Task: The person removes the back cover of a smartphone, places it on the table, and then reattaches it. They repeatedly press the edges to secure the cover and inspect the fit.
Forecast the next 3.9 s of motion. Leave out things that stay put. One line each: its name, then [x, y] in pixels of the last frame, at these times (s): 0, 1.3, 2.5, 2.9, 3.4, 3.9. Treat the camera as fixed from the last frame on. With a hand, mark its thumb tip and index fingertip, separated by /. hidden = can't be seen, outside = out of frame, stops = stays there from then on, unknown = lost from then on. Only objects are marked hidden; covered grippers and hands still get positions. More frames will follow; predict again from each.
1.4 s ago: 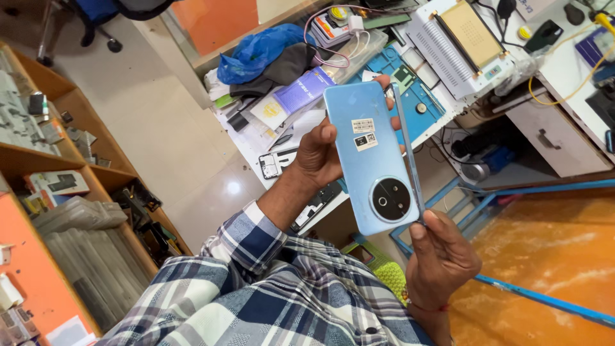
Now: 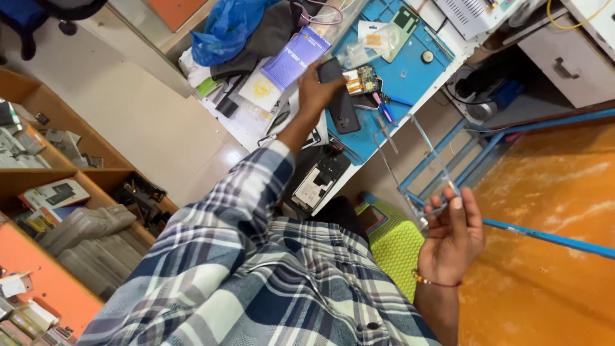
light blue phone back cover with grey inside: [338, 96] [299, 134] stops
thin blue-grey phone frame: [415, 170] [373, 199] [353, 213] [307, 208] [309, 222] [310, 229]
left hand: [348, 76]/[321, 56] [297, 200]/[295, 196] [306, 236]/[300, 237] [324, 230]/[316, 230] [310, 228]/[299, 219] [310, 229]/[307, 224]
right hand: [459, 204]/[464, 192] [411, 180]/[406, 173] [383, 182]/[379, 180] [329, 180]/[323, 174] [322, 194]/[316, 187] [321, 198]/[314, 191]

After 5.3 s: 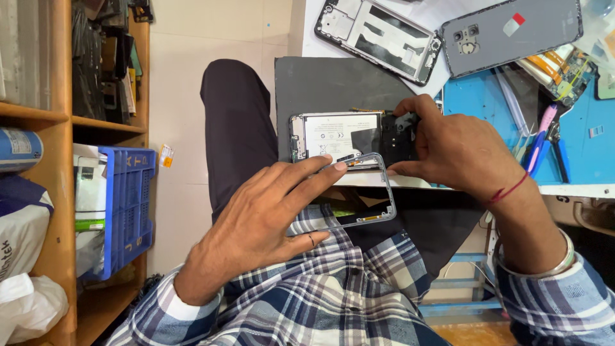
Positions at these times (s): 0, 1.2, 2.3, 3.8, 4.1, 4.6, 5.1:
thin blue-grey phone frame: [336, 194] [351, 188] [397, 152] [384, 155] stops
black motherboard cover plate: [398, 137] [418, 161] [476, 127] hidden hidden hidden hidden
left hand: [325, 242]/[338, 166] [336, 238]/[354, 151] [376, 190]/[428, 95] [368, 195]/[418, 104] [367, 192]/[415, 102] [363, 192]/[413, 92] [360, 191]/[414, 95]
right hand: [394, 171]/[404, 110] [429, 162]/[447, 148] [388, 171]/[416, 118] [374, 175]/[386, 131] [372, 182]/[385, 127] [372, 186]/[391, 127] [370, 190]/[390, 130]

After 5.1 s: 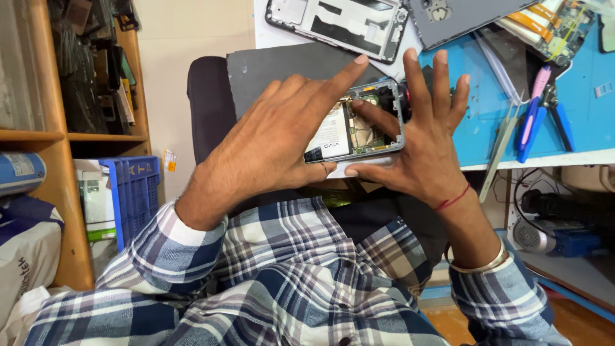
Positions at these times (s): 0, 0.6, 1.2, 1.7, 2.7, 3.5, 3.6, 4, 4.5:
black motherboard cover plate: hidden [434, 118] [458, 106] [458, 106] [469, 95] [431, 111] [416, 119] [371, 117] [368, 116]
left hand: [330, 170]/[357, 61] [327, 174]/[367, 69] [325, 167]/[364, 73] [328, 166]/[359, 63] [332, 163]/[362, 55] [328, 156]/[351, 42] stops
right hand: [345, 169]/[359, 105] [406, 107]/[407, 90] [425, 93]/[439, 77] [439, 132]/[449, 118] [472, 109]/[478, 100] [430, 137]/[439, 127] [419, 146]/[429, 138] [380, 150]/[387, 144] [375, 149]/[377, 146]

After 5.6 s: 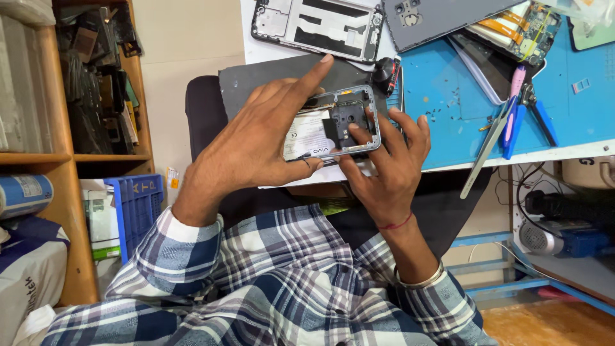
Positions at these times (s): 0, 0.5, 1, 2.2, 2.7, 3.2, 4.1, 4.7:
left hand: [316, 164]/[324, 59] [315, 166]/[323, 60] [313, 167]/[324, 63] [314, 166]/[325, 65] [313, 169]/[323, 66] [314, 169]/[325, 66] [317, 173]/[338, 77] [323, 179]/[333, 81]
right hand: [341, 155]/[353, 127] [338, 156]/[354, 129] [334, 167]/[350, 135] [343, 172]/[366, 134] [344, 165]/[361, 132] [339, 177]/[348, 132] [372, 174]/[392, 135] [353, 171]/[366, 127]

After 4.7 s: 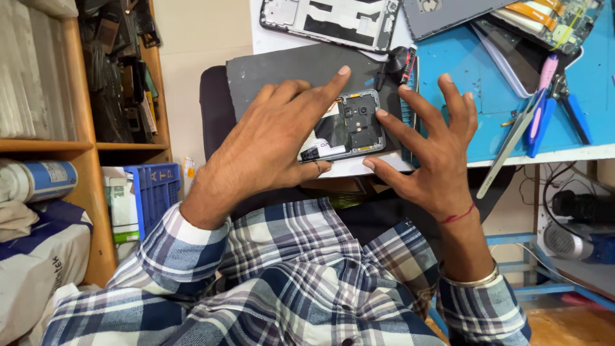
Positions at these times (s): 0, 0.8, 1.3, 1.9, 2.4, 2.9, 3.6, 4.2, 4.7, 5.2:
thin blue-grey phone frame: [328, 129] [313, 130] [313, 132] [311, 134] [314, 133] [319, 128] [324, 126] [329, 131] [334, 134] [335, 133]
opened smartphone with white battery: [327, 131] [309, 131] [310, 133] [309, 135] [313, 133] [319, 129] [324, 127] [329, 132] [334, 135] [334, 134]
dark grey work mat: [305, 75] [305, 75] [305, 75] [305, 75] [305, 75] [305, 75] [305, 75] [312, 87] [316, 89] [318, 87]
left hand: [332, 171]/[344, 67] [261, 183]/[236, 108] [263, 179]/[240, 111] [263, 182]/[257, 116] [277, 175]/[260, 112] [310, 172]/[296, 107] [305, 172]/[309, 105] [307, 179]/[313, 93] [307, 181]/[320, 81] [304, 177]/[317, 79]
right hand: [364, 164]/[378, 118] [371, 154]/[382, 124] [374, 152]/[382, 127] [366, 160]/[379, 126] [364, 159]/[378, 122] [367, 160]/[381, 118] [373, 154]/[383, 111] [372, 156]/[383, 110] [372, 160]/[400, 96] [346, 145]/[342, 82]

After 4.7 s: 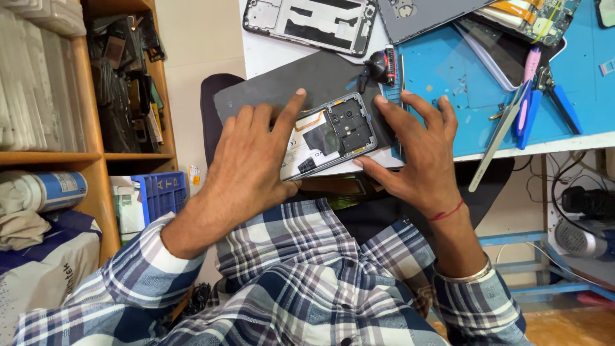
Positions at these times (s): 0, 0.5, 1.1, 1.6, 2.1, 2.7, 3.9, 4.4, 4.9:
thin blue-grey phone frame: [318, 140] [319, 139] [315, 136] [317, 137] [316, 149] [343, 219] [363, 192] [348, 213] [349, 203]
opened smartphone with white battery: [318, 141] [317, 140] [314, 137] [316, 138] [316, 151] [341, 203] [363, 192] [348, 213] [349, 203]
black motherboard cover plate: [349, 127] [349, 127] [349, 127] [336, 120] hidden hidden [376, 196] [363, 210] [365, 190]
dark grey work mat: [298, 98] [299, 96] [291, 94] [289, 91] [292, 121] stops
left hand: [296, 186]/[301, 91] [293, 183]/[299, 88] [291, 182]/[299, 79] [293, 184]/[298, 86] [297, 183]/[304, 98] [297, 208]/[305, 195] [353, 222]/[354, 202] [344, 225]/[349, 205] [335, 207]/[351, 194]
right hand: [358, 164]/[380, 102] [331, 151]/[322, 91] [336, 150]/[321, 90] [340, 146]/[329, 97] [345, 150]/[341, 112] [372, 199]/[373, 195] [388, 161]/[397, 122] [369, 178]/[368, 145] [383, 231]/[413, 175]

